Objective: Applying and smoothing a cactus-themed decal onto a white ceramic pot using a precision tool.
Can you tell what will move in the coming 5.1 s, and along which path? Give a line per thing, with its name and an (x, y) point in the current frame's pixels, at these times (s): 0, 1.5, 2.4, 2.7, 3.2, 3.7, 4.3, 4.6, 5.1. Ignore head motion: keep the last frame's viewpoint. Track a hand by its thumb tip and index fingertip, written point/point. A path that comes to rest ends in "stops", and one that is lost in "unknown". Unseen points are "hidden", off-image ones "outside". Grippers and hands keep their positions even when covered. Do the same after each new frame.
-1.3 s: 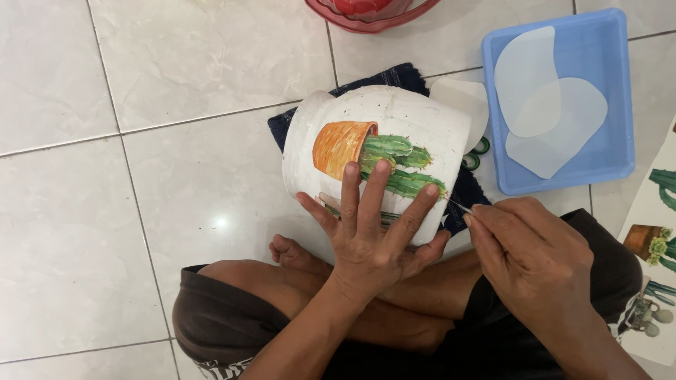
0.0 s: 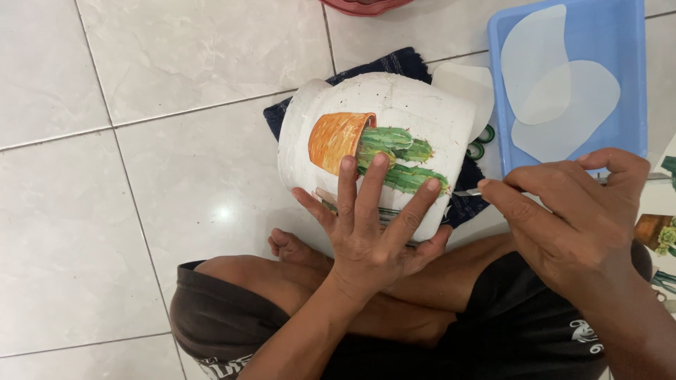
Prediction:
slim metal craft knife: (560, 185) (547, 182) (552, 181) (476, 210) (477, 217) (475, 217) (472, 217) (473, 216) (472, 222)
right hand: (503, 184)/(483, 190) (491, 190)/(478, 191) (512, 176)/(500, 180) (471, 211)/(483, 199) (468, 212)/(477, 207) (466, 210)/(475, 205) (466, 209)/(475, 205) (466, 210)/(475, 207) (472, 219)/(473, 216)

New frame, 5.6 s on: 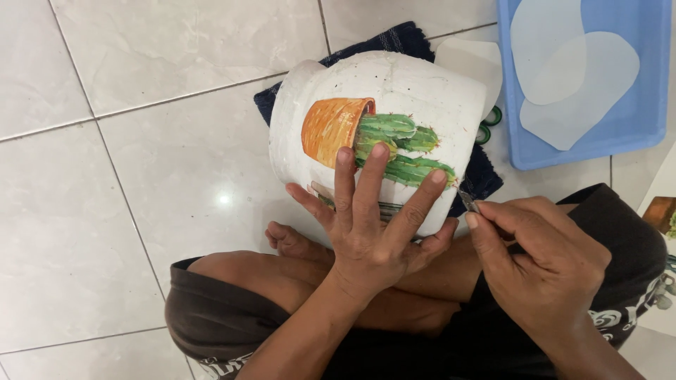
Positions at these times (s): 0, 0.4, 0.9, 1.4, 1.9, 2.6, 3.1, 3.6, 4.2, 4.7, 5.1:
slim metal craft knife: (475, 215) (471, 210) (467, 217) (470, 216) (470, 210) (488, 205) (481, 202) (479, 204) (485, 201) (476, 209) (482, 199)
right hand: (469, 210)/(479, 204) (468, 205)/(474, 197) (465, 204)/(468, 199) (470, 201)/(473, 200) (467, 205)/(473, 201) (486, 205)/(492, 193) (479, 200)/(485, 193) (476, 203)/(483, 201) (482, 201)/(488, 194) (468, 204)/(476, 197) (478, 198)/(491, 191)

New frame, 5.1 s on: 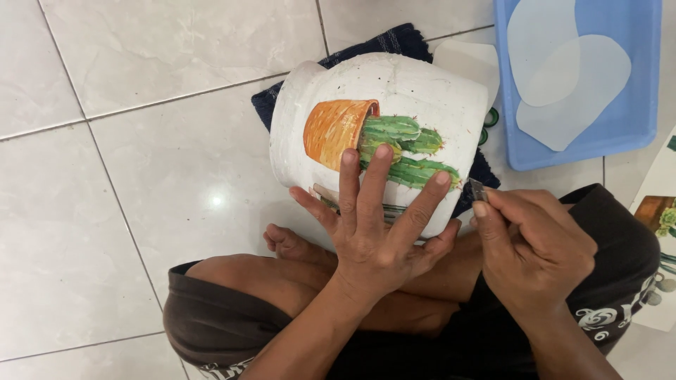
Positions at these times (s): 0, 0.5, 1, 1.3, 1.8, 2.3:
slim metal craft knife: (482, 201) (486, 194) (494, 195) (573, 165) (569, 95) (564, 94)
right hand: (478, 200)/(490, 193) (485, 195)/(494, 185) (486, 192)/(495, 182) (543, 164)/(513, 152) (520, 145)/(491, 153) (516, 137)/(490, 152)

